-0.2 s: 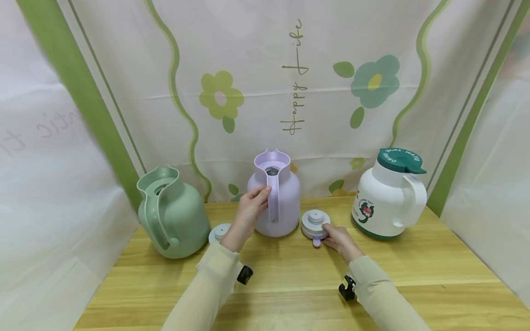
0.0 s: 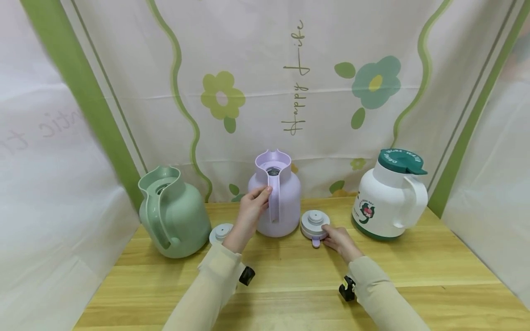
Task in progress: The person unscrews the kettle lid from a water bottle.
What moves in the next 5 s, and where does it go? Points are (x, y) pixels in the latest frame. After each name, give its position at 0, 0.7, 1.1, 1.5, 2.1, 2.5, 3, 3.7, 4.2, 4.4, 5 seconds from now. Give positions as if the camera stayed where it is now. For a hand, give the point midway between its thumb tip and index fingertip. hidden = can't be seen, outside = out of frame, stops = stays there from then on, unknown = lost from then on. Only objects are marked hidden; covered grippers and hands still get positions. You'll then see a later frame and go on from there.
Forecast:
left hand: (271, 187) (261, 183) (253, 178) (293, 201) (353, 216) (380, 209) (383, 207) (386, 201) (388, 198) (385, 197) (381, 200)
right hand: (326, 231) (334, 223) (334, 210) (359, 194) unknown

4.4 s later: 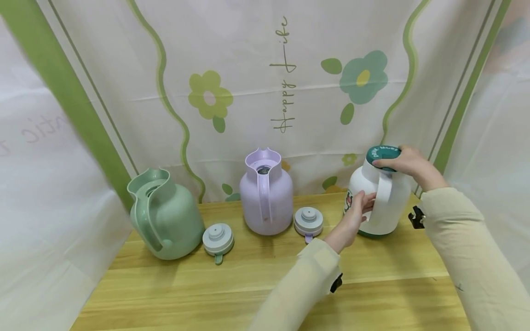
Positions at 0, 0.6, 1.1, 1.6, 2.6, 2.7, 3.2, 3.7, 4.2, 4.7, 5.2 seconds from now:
white kettle with green base: (378, 198) (377, 200) (368, 202) stops
dark green kettle lid with lettering: (386, 157) (383, 160) (372, 160) stops
left hand: (373, 193) (370, 195) (362, 196) (360, 197) (370, 194) (370, 194) (370, 194) (370, 195) (373, 195) (369, 194) (366, 195)
right hand: (393, 153) (387, 152) (373, 153) (371, 153) (372, 163) (372, 162) (371, 162) (373, 160) (372, 158) (374, 158) (368, 158)

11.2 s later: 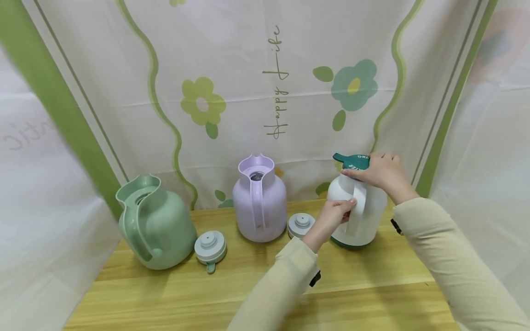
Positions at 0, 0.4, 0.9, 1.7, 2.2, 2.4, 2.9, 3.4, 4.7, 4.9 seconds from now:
right hand: (361, 166) (362, 165) (363, 169) (372, 170) (365, 167) (368, 168) (371, 162) (363, 165) (358, 162) (357, 162)

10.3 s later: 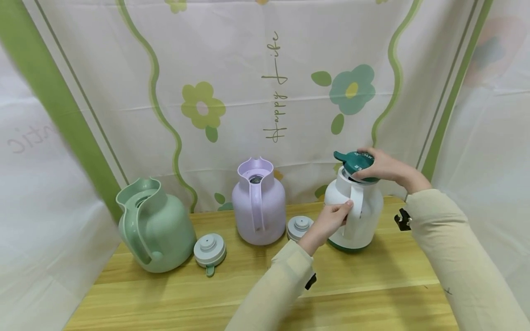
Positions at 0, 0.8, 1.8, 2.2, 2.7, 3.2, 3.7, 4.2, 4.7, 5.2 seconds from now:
dark green kettle lid with lettering: (359, 165) (370, 160) (397, 170) (401, 182) (401, 194) (401, 203) (399, 207) (399, 212) (396, 219) (393, 224)
right hand: (358, 162) (370, 155) (402, 159) (405, 170) (407, 185) (409, 195) (404, 201) (402, 209) (400, 217) (399, 221)

